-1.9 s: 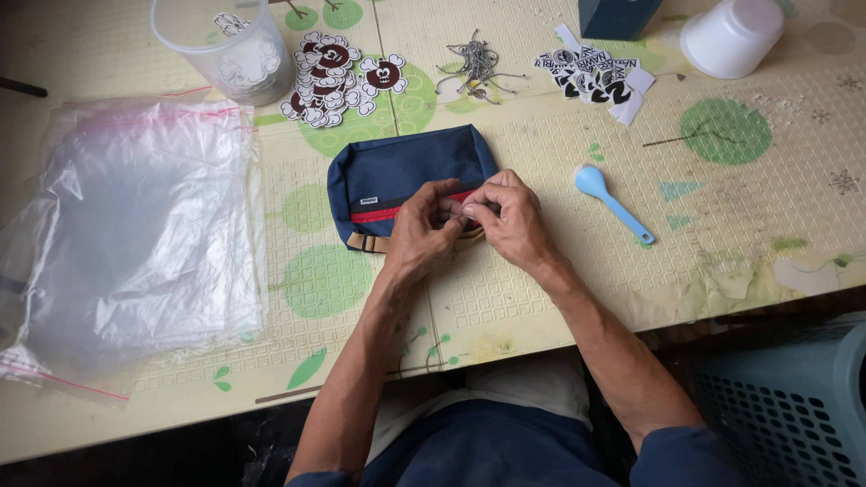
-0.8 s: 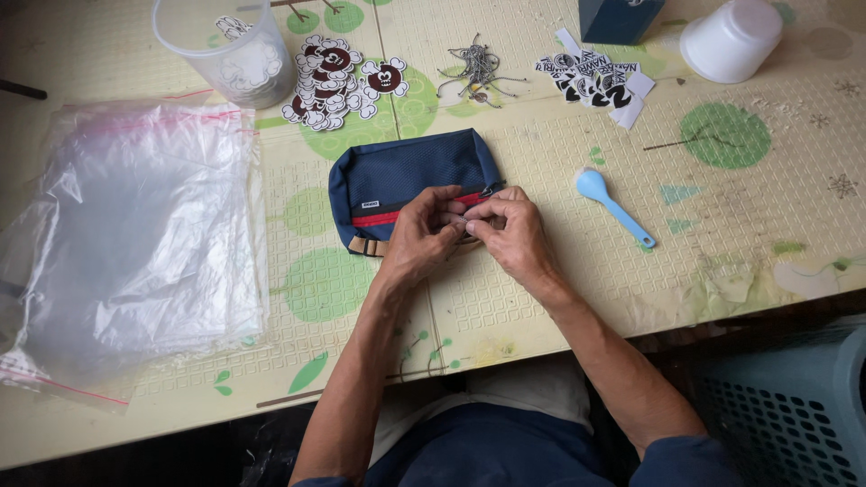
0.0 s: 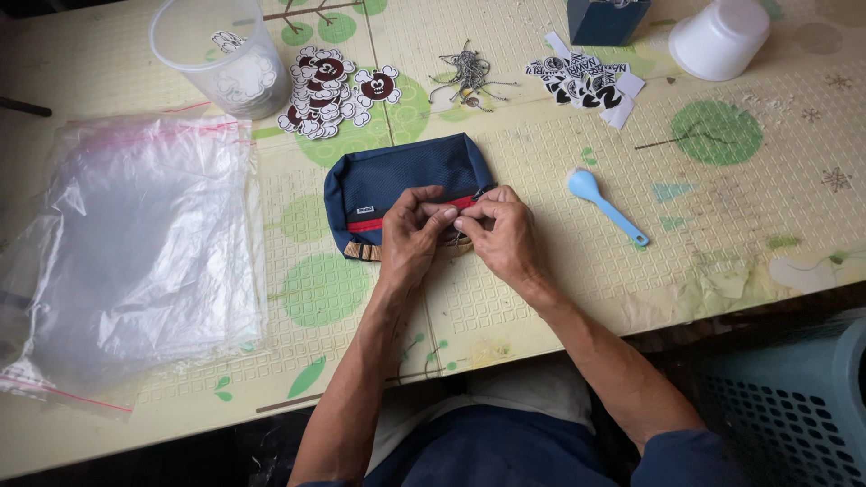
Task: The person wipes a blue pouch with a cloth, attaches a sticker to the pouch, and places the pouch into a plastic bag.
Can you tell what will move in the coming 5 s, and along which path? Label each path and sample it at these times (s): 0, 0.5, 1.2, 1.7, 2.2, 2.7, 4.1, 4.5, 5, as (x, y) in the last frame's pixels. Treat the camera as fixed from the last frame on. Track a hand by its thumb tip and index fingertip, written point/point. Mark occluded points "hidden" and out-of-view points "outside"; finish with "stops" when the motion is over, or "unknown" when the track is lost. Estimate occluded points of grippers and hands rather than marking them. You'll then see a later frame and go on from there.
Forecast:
thin grey tag string: (459, 226) (488, 188) (488, 160) (477, 176) (473, 179) (478, 183) (482, 186) (486, 188) (488, 190)
left hand: (450, 209)/(439, 189) (468, 230)/(458, 199) (476, 179)/(476, 158) (463, 176)/(471, 173) (465, 175)/(469, 167) (466, 176)/(457, 160) (467, 180)/(477, 176) stops
right hand: (458, 222)/(460, 214) (508, 169)/(503, 171) (494, 164)/(490, 164) (484, 176)/(482, 175) (483, 181)/(480, 178) (478, 181)/(478, 186) (478, 188)/(477, 193) (478, 185)/(475, 181) (482, 182)/(479, 187)

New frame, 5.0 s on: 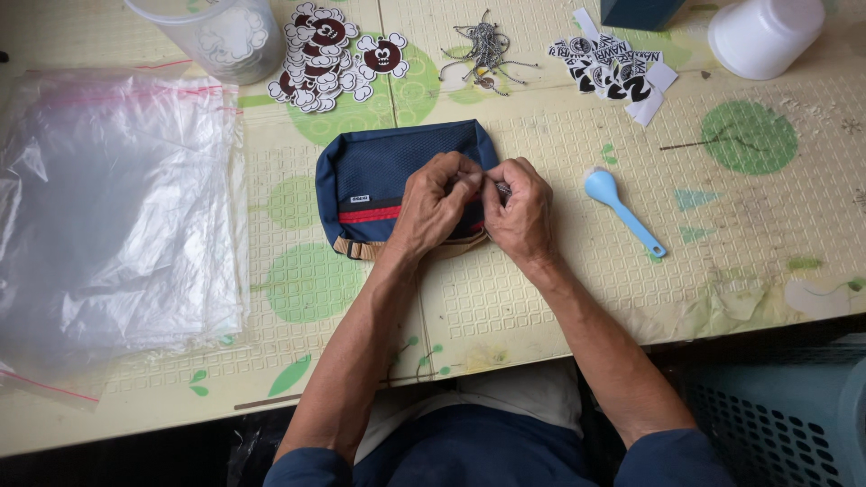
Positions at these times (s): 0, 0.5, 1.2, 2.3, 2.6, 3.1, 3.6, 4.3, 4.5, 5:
left hand: (478, 172)/(483, 172) (469, 185)/(462, 154) (468, 186)/(462, 155) (466, 177)/(463, 158) (465, 174)/(456, 158) (473, 173)/(463, 155) (468, 174)/(465, 159) (454, 162)/(452, 155) (452, 138)/(441, 139) (411, 67)/(379, 50)
right hand: (492, 177)/(488, 182) (477, 182)/(479, 183) (477, 186)/(480, 183) (464, 188)/(477, 181) (475, 184)/(476, 180) (481, 181)/(480, 181) stops

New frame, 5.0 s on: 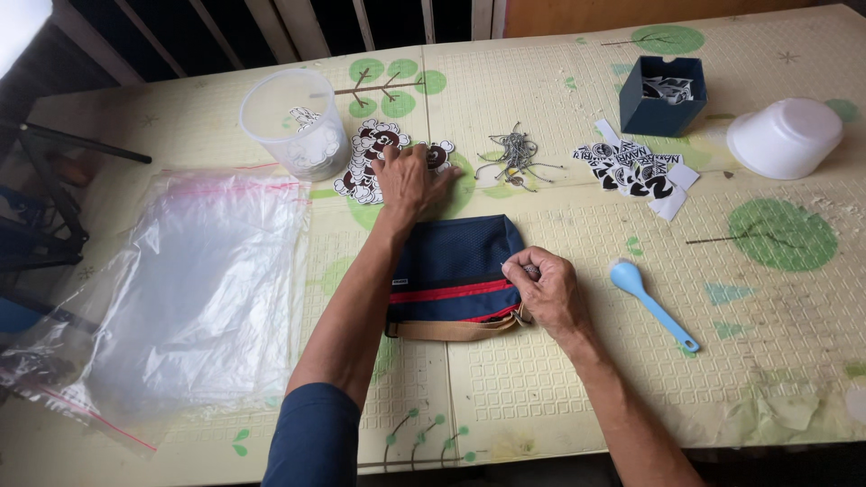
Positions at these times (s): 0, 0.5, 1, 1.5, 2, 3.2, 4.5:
skull and crossbones tag: (434, 157) (454, 176) (500, 254) (507, 264) (504, 277) (502, 280) (499, 285)
left hand: (451, 172)/(426, 158) (448, 188)/(447, 180) (485, 270)/(497, 254) (493, 276)/(509, 258) (501, 268)/(497, 260) (501, 258)/(502, 244) (501, 276)/(490, 244)

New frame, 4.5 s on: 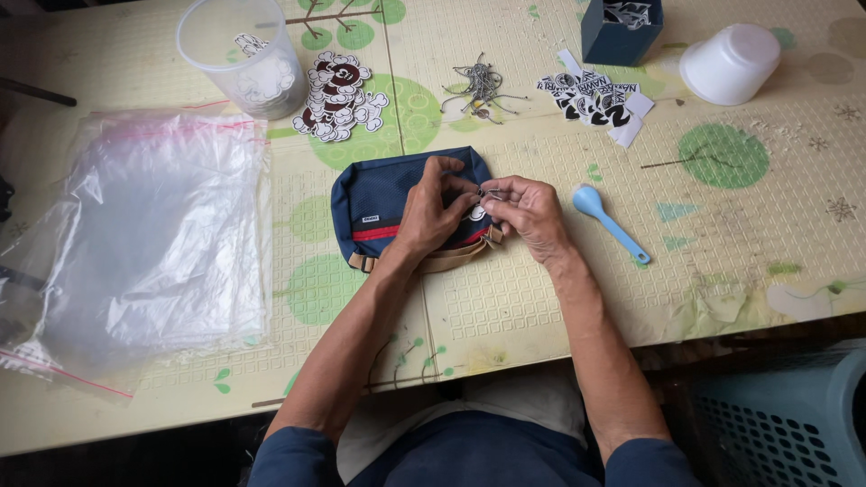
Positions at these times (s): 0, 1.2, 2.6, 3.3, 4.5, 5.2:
thin grey tag string: (490, 195) (475, 186) (476, 183) (477, 184) (473, 183) (480, 185)
left hand: (474, 199)/(461, 168) (471, 193)/(465, 172) (468, 188)/(463, 172) (472, 192)/(463, 174) (466, 183)/(458, 167) (469, 217)/(481, 171)
right hand: (483, 206)/(483, 188) (476, 193)/(473, 186) (478, 190)/(477, 189) (482, 186)/(486, 189) (475, 187)/(479, 192) (490, 178)/(492, 184)

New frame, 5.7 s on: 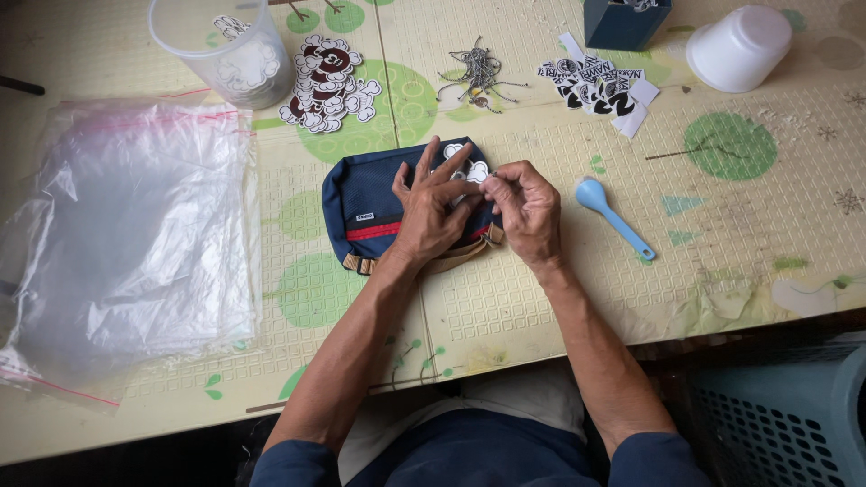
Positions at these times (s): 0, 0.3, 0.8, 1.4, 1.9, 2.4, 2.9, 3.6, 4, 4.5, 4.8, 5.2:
thin grey tag string: (480, 192) (473, 202) (467, 195) (471, 193) (462, 212) stops
white NAWRI sticker: hidden hidden hidden hidden hidden hidden hidden hidden hidden (603, 60) (629, 54) (484, 177)
left hand: (477, 200)/(484, 194) (467, 207)/(477, 202) (471, 211)/(473, 191) (476, 211)/(454, 138) (466, 212)/(451, 150) (459, 214)/(464, 194) (450, 208)/(453, 169) (468, 201)/(464, 185) (468, 176)/(467, 151) (478, 184)/(465, 145) (461, 173)/(452, 147) (474, 185)/(465, 173)
right hand: (491, 178)/(489, 185) (478, 190)/(476, 199) (481, 178)/(482, 184) (491, 164)/(495, 163) (465, 162)/(468, 155) (467, 157)/(472, 162) (460, 180)/(456, 156) (472, 170)/(469, 154) (597, 83)/(590, 81) (600, 68)/(611, 60) (614, 67)/(615, 53) (504, 168)/(503, 159)

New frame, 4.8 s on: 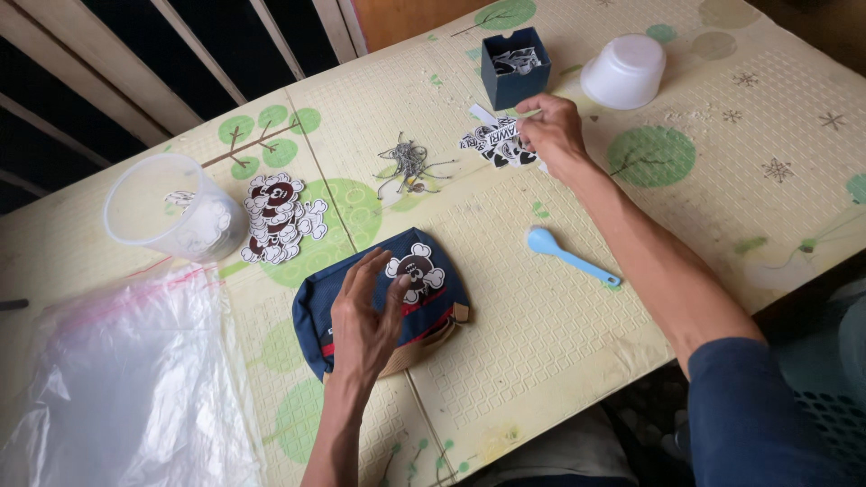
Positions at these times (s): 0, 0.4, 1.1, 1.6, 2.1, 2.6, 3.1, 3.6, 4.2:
navy pouch with red zipper: (380, 303) (380, 303) (380, 303) (384, 305) (387, 307) (387, 307) (393, 306) (405, 305) (412, 302)
white NAWRI sticker: (529, 114) (429, 272) (383, 340) (352, 296) (347, 311) (347, 312) (359, 314) stops
clear plastic bag with red strip: (135, 392) (135, 392) (135, 392) (135, 392) (135, 392) (135, 392) (135, 392) (135, 392) outside
left hand: (405, 277)/(391, 254) (418, 287)/(411, 273) (359, 342)/(355, 334) (328, 356)/(299, 333) (327, 356)/(316, 318) (326, 354)/(332, 313) (330, 353)/(323, 313) (239, 335)/(214, 332) (160, 375)/(163, 361)
right hand: (521, 126)/(517, 115) (447, 254)/(444, 246) (400, 336)/(389, 327) (369, 300)/(363, 286) (364, 312)/(357, 300) (366, 311)/(364, 306) (459, 266)/(452, 246) (464, 270)/(461, 256) (468, 266)/(467, 254)

